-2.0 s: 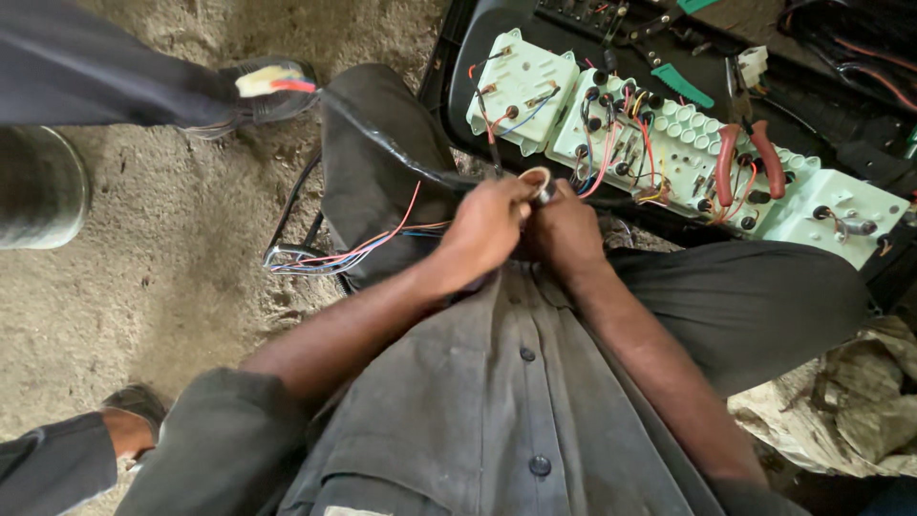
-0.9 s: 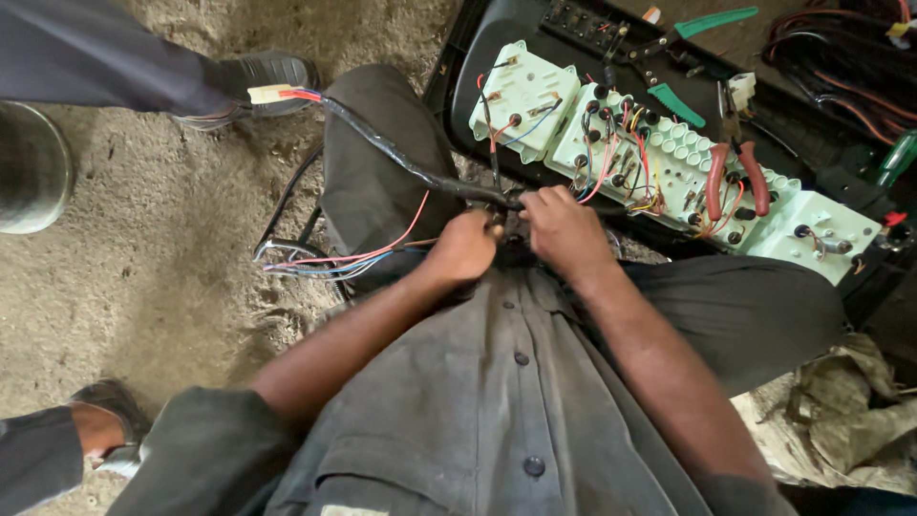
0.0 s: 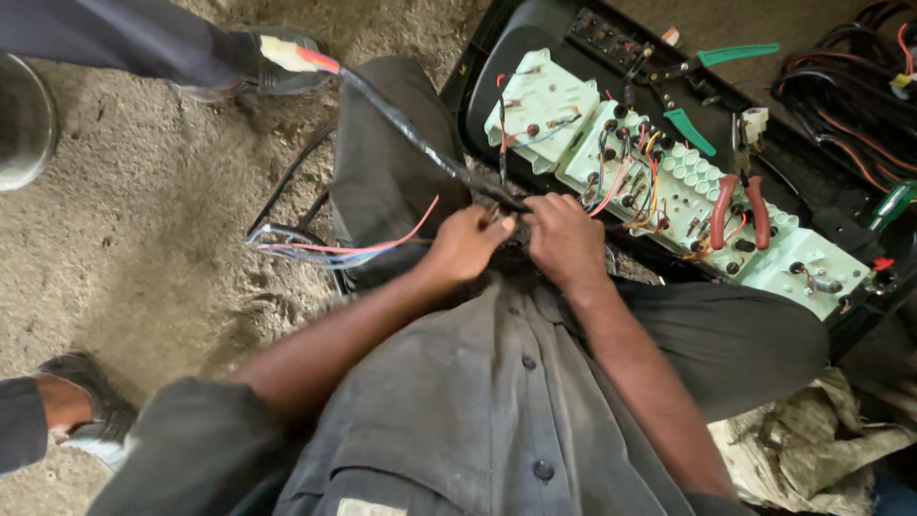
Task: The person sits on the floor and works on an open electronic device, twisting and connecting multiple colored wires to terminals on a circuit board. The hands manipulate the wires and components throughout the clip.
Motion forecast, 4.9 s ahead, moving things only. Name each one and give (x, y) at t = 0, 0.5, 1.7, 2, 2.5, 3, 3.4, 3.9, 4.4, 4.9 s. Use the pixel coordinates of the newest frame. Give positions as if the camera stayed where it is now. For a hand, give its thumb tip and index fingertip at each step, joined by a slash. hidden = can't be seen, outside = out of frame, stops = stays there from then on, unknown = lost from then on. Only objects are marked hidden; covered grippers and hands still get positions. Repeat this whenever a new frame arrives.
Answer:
black electrical tape roll: (494, 216) (530, 180) (529, 184) (520, 170) (516, 164) (488, 216) (499, 208) (505, 168) (511, 156) (514, 164)
black taped wiring harness with white connector: (441, 162) (441, 160) (426, 152) (417, 141) (409, 138) (432, 168) (438, 155) (426, 147) (420, 138) (410, 134)
left hand: (510, 224)/(496, 232) (526, 189)/(522, 200) (534, 181)/(509, 158) (491, 155)/(488, 151) (492, 178)/(509, 160) (494, 225)/(489, 204) (513, 219)/(503, 216) (506, 182)/(504, 172) (507, 164)/(491, 142) (491, 161)/(481, 153)
right hand: (532, 218)/(530, 206) (536, 219)/(533, 210) (520, 213)/(519, 201) (513, 184)/(526, 201) (519, 190)/(529, 183) (507, 208)/(503, 187) (510, 196)/(504, 170) (502, 188)/(507, 161) (499, 196)/(510, 164) (498, 194)/(514, 163)

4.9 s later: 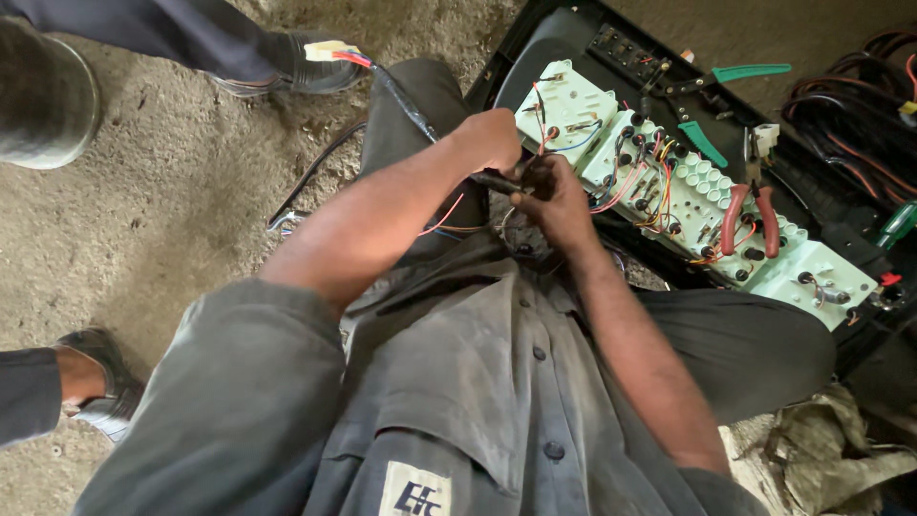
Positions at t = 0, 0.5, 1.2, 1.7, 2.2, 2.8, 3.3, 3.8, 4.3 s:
black electrical tape roll: (530, 172) (527, 172) (521, 233) (561, 187) (524, 227) (542, 172) (533, 225) (537, 220) (554, 163)
black taped wiring harness with white connector: (433, 138) (437, 154) (443, 167) (454, 158) (459, 163) (461, 150) (472, 140) (466, 149) (469, 138)
left hand: (507, 168)/(499, 161) (508, 180)/(507, 176) (529, 248)/(515, 239) (562, 165)/(533, 183) (531, 222)/(527, 217) (547, 211)/(538, 197) (536, 193)/(541, 192) (545, 225)/(526, 223) (538, 196)/(528, 188)
right hand: (513, 200)/(530, 170) (508, 195)/(526, 167) (521, 202)/(524, 168) (531, 210)/(585, 153) (544, 202)/(556, 182) (554, 215)/(560, 205) (548, 175)/(559, 200) (578, 207)/(562, 191) (559, 180)/(568, 197)

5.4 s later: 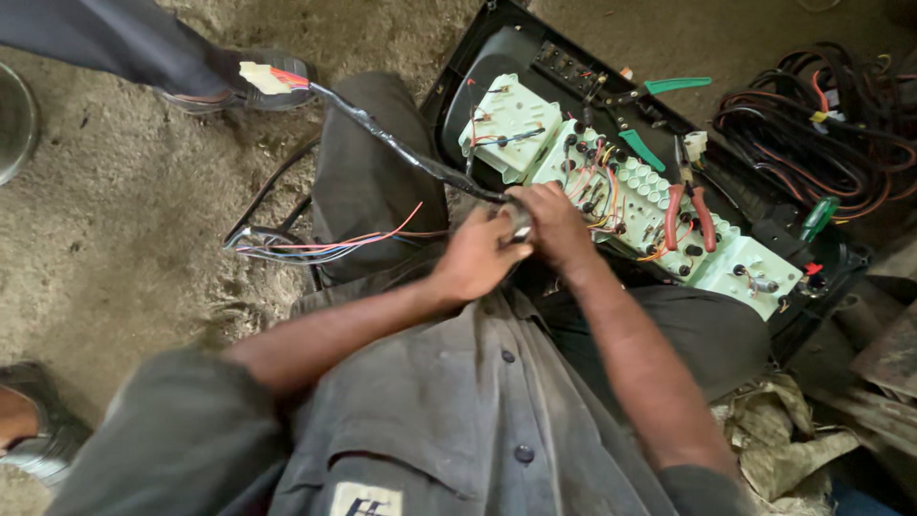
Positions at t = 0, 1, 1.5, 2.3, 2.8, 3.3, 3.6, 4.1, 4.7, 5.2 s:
black electrical tape roll: (516, 221) (504, 221) (529, 186) (512, 205) (497, 252) (519, 208) (515, 195) (497, 236) (503, 239) (505, 242)
black taped wiring harness with white connector: (420, 162) (418, 166) (417, 158) (393, 173) (388, 172) (386, 172) (389, 171) (400, 174) (400, 173) (413, 178)
left hand: (518, 235)/(515, 219) (506, 220)/(501, 216) (525, 199)/(519, 192) (503, 227)/(495, 219) (483, 245)/(498, 240) (510, 225)/(506, 210) (522, 208)/(508, 200) (533, 205)/(526, 200) (569, 169)/(541, 195) (513, 253)/(509, 249)
right hand: (519, 213)/(512, 196) (534, 214)/(536, 194) (535, 222)/(540, 195) (527, 233)/(532, 222) (513, 216)/(511, 211) (523, 228)/(525, 207) (516, 236)/(515, 234) (518, 246)/(518, 244) (523, 246)/(524, 240) (519, 243)/(524, 234)

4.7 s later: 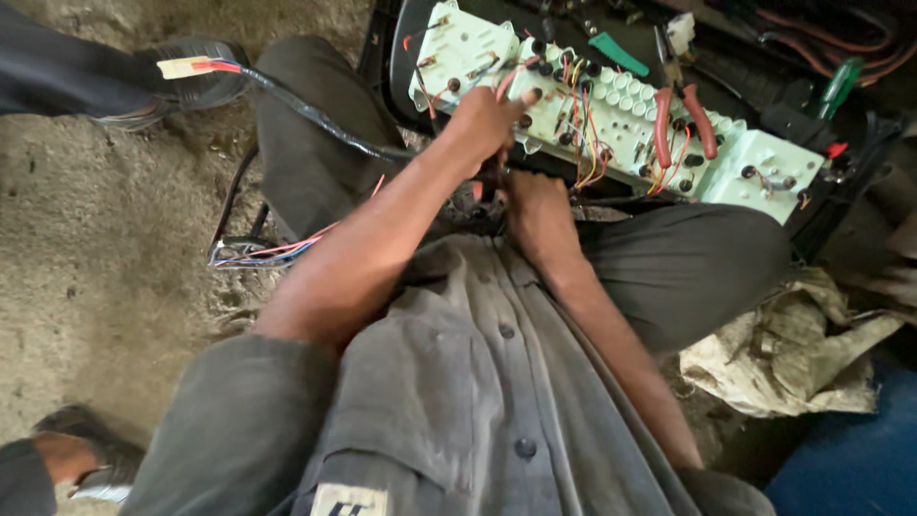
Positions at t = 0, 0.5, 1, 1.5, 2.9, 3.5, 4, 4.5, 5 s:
black electrical tape roll: (484, 189) (487, 191) (513, 164) (508, 163) (478, 168) (490, 206) (488, 127) (499, 162) (496, 172)
black taped wiring harness with white connector: (358, 143) (374, 146) (366, 141) (357, 135) (350, 129) (386, 133) (377, 124) (375, 133) (367, 140)
left hand: (539, 95)/(515, 131) (499, 201)/(495, 197) (511, 187)/(513, 169) (504, 134)/(492, 131) (474, 179)/(461, 173) (500, 208)/(493, 217) (499, 140)/(485, 165) (492, 162)/(485, 160) (481, 173)/(481, 171)
right hand: (506, 191)/(507, 185) (502, 189)/(506, 178) (499, 195)/(502, 184) (492, 186)/(503, 185) (493, 180)/(503, 181) (490, 156)/(494, 154) (499, 160)/(494, 156) (505, 173)/(502, 153) (506, 177)/(493, 156)

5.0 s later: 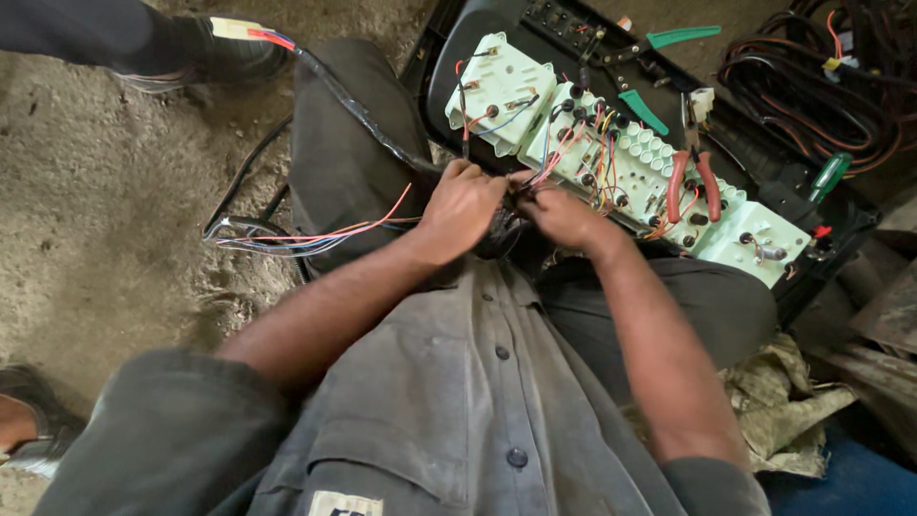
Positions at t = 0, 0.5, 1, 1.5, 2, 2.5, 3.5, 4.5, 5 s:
black electrical tape roll: (510, 198) (521, 207) (532, 201) (523, 187) (534, 190) (533, 186) (530, 179) (524, 184) (534, 214)
left hand: (495, 197)/(496, 194) (496, 206)/(500, 200) (535, 233)/(520, 194) (521, 201)/(515, 162) (517, 180)/(512, 175) (518, 202)/(517, 194) (522, 200)/(521, 175) (525, 180)/(515, 174) (527, 204)/(532, 176)
right hand: (516, 204)/(507, 182) (539, 208)/(552, 187) (552, 198)/(537, 177) (549, 184)/(536, 174) (545, 182)/(532, 169) (528, 217)/(529, 195) (556, 184)/(547, 188) (533, 201)/(536, 172) (531, 227)/(537, 208)

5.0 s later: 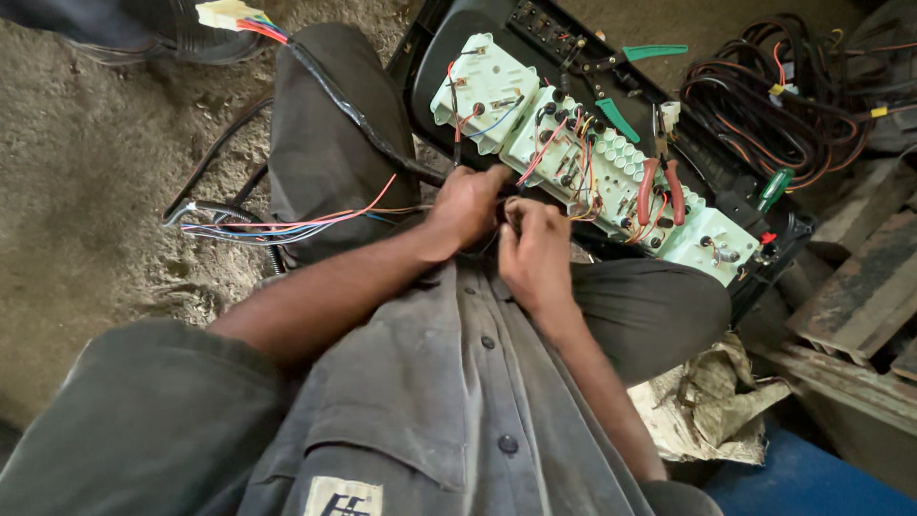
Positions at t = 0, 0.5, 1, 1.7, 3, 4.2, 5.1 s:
black electrical tape roll: (512, 214) (504, 206) (497, 200) (510, 183) (476, 199) (511, 208) (479, 215)
black taped wiring harness with white connector: (384, 146) (380, 143) (371, 139) (373, 147) (358, 135) (360, 141) (366, 135)
left hand: (504, 205)/(509, 178) (505, 240)/(503, 208) (491, 205)/(486, 196) (510, 203)/(511, 182) (481, 230)/(473, 203) (484, 203)/(486, 190) (496, 188)/(503, 162)
right hand: (508, 227)/(515, 208) (516, 173)/(517, 172) (519, 171)/(511, 175) (518, 206)/(520, 176) (506, 184)/(505, 173) (502, 234)/(505, 213) (503, 207)/(505, 199)

